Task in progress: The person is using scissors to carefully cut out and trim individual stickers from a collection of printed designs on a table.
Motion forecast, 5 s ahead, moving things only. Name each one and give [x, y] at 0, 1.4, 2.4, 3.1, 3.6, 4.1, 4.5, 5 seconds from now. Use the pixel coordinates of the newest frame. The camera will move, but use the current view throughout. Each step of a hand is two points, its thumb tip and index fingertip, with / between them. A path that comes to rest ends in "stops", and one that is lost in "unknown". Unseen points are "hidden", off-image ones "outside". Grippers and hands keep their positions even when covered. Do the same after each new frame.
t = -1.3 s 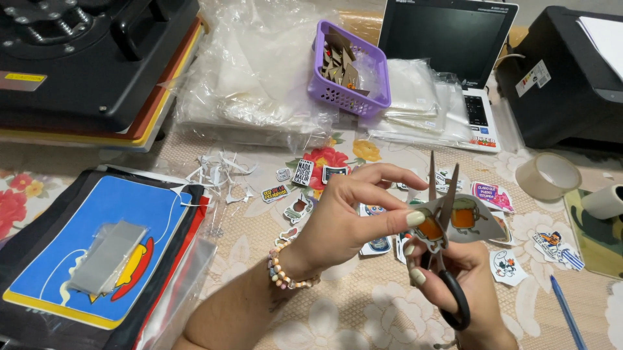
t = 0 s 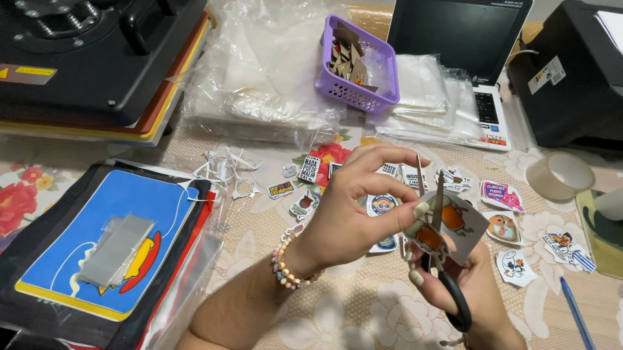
left hand: [420, 204]/[419, 205] [430, 224]/[419, 224] [427, 211]/[424, 209] [427, 212]/[421, 211] [423, 220]/[419, 223] [420, 222]/[418, 223] [422, 222]/[397, 223] [421, 206]/[419, 211]

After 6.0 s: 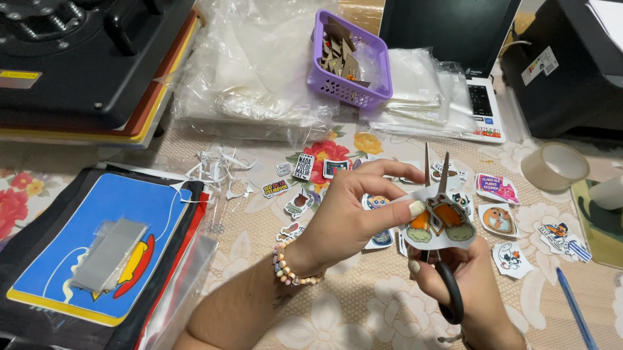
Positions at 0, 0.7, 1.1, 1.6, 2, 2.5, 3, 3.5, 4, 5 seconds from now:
black-handled scissors: [434, 242] [438, 236] [441, 236] [448, 242] [452, 247] [450, 247] [457, 242] [455, 245] [454, 243] [448, 240]
beer mugs sticker: [436, 221] [444, 228] [449, 230] [449, 241] [447, 245] [445, 246] [458, 243] [448, 242] [436, 237] [427, 230]
left hand: [419, 208]/[416, 214] [437, 229]/[430, 216] [433, 216]/[432, 227] [433, 228]/[421, 244] [431, 230]/[419, 241] [432, 232]/[415, 241] [441, 235]/[435, 240] [430, 229]/[422, 235] [423, 218]/[418, 221] [432, 219]/[416, 236]
right hand: [412, 262]/[416, 245] [407, 246]/[423, 214] [411, 261]/[419, 251] [416, 262]/[420, 253] [423, 268]/[419, 241] [423, 268]/[421, 231] [429, 263]/[440, 220] [430, 268]/[435, 272] [426, 268]/[436, 278] [417, 260]/[422, 246]

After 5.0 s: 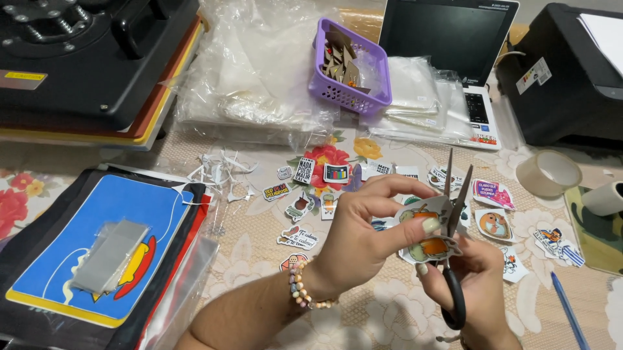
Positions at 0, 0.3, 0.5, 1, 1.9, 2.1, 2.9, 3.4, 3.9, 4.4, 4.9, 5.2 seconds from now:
black-handled scissors: [448, 244] [447, 247] [448, 248] [450, 247] [454, 243] [459, 240] [456, 246] [447, 254] [456, 249] [448, 249] [446, 250] [444, 260]
beer mugs sticker: [428, 233] [423, 233] [422, 231] [425, 233] [435, 239] [438, 234] [429, 236] [414, 236] [433, 226] [425, 222] [418, 218] [415, 221]
left hand: [434, 223]/[418, 239] [429, 221]/[396, 241] [426, 215]/[406, 236] [432, 225]/[420, 237] [438, 235]/[430, 236] [438, 226]/[434, 233] [430, 225]/[418, 237] [417, 225]/[403, 228] [445, 236]/[445, 215] [426, 219]/[428, 224] [427, 216]/[420, 228] [423, 225]/[416, 232]
right hand: [418, 263]/[422, 250] [421, 265]/[419, 250] [422, 266]/[427, 267] [421, 265]/[421, 238] [432, 271]/[436, 264] [430, 263]/[437, 258] [425, 263]/[425, 232] [422, 274]/[423, 259] [425, 263]/[427, 238] [412, 263]/[424, 263] [416, 267]/[427, 263] [419, 279]/[420, 269]

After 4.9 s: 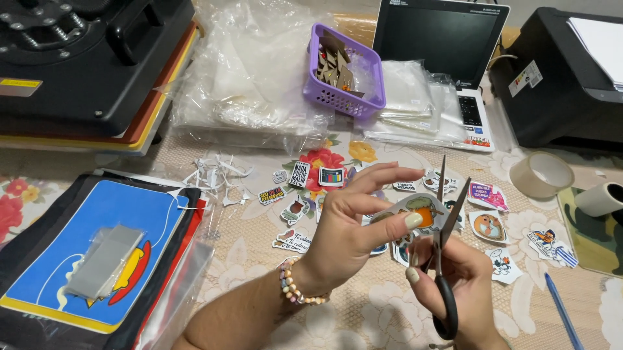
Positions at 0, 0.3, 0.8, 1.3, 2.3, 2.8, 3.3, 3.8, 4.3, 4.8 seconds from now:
black-handled scissors: [438, 252] [436, 262] [434, 272] [432, 268] [436, 261] [428, 261] [436, 260] [439, 260] [443, 260] [446, 261]
beer mugs sticker: [408, 220] [405, 224] [405, 234] [404, 233] [408, 227] [401, 240] [410, 244] [415, 250] [420, 258] [427, 260]
left hand: [416, 219]/[410, 230] [413, 227]/[406, 234] [413, 236]/[415, 234] [411, 235]/[405, 238] [422, 254]/[422, 228] [413, 219]/[411, 227] [416, 224]/[416, 230] [417, 228]/[413, 238] [417, 237]/[413, 248] [424, 245]/[414, 250]
right hand: [409, 268]/[420, 264] [411, 280]/[413, 270] [413, 292]/[421, 291] [410, 288]/[418, 290] [411, 281]/[417, 277] [403, 282]/[410, 280] [410, 279]/[418, 279] [410, 277]/[411, 270] [410, 282]/[412, 271] [415, 288]/[413, 262]

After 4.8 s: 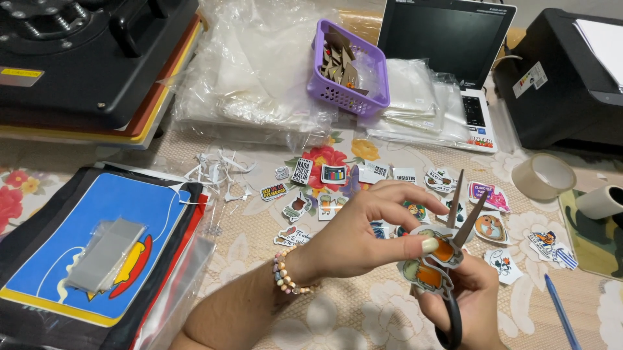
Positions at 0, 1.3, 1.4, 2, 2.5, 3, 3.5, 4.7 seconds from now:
black-handled scissors: [449, 261] [450, 266] [449, 265] [445, 268] [439, 255] [441, 248] [443, 267] [435, 263]
beer mugs sticker: [432, 260] [431, 262] [428, 260] [410, 241] [405, 218] [409, 220] [410, 228] [405, 232]
left hand: [430, 244]/[419, 249] [426, 255]/[412, 258] [424, 251]/[414, 254] [418, 226]/[414, 231] [427, 227]/[429, 209] [421, 219]/[424, 211] [424, 231]/[423, 229] [419, 233]/[408, 240]
right hand: [417, 287]/[415, 261] [423, 286]/[421, 262] [421, 285]/[421, 257] [415, 283]/[425, 288] [407, 273]/[418, 278] [408, 266]/[415, 256] [416, 287]/[428, 287] [409, 284]/[421, 286]

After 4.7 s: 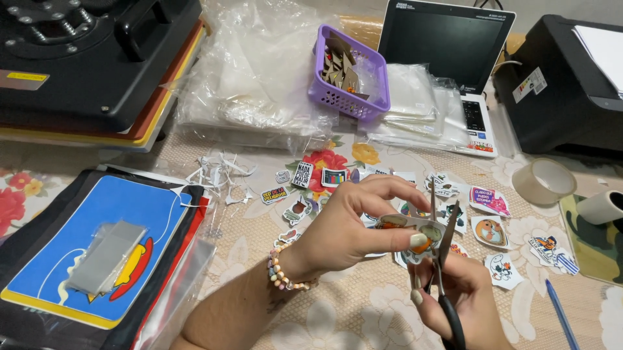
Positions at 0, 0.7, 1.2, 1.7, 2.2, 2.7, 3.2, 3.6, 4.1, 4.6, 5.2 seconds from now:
black-handled scissors: [437, 267] [446, 259] [444, 258] [449, 259] [443, 268] [439, 259] [439, 252] [438, 251] [434, 256] [436, 262] [438, 265]
beer mugs sticker: [408, 235] [416, 235] [416, 234] [419, 238] [404, 240] [411, 219] [410, 218] [409, 214] [406, 212] [409, 220] [409, 223]
left hand: [422, 237]/[411, 244] [429, 236]/[419, 243] [428, 237]/[419, 243] [428, 241]/[417, 248] [416, 246]/[413, 240] [427, 226]/[428, 203] [423, 226]/[421, 205] [419, 223]/[420, 213] [418, 223]/[419, 207] [422, 231]/[366, 241] [420, 235]/[366, 240]
right hand: [411, 288]/[423, 290] [416, 276]/[422, 274] [417, 275]/[425, 275] [421, 274]/[424, 263] [423, 289]/[430, 294] [410, 275]/[421, 279] [407, 269]/[418, 268] [407, 268]/[421, 270] [409, 278]/[417, 275] [412, 282]/[423, 283] [412, 285]/[423, 287]

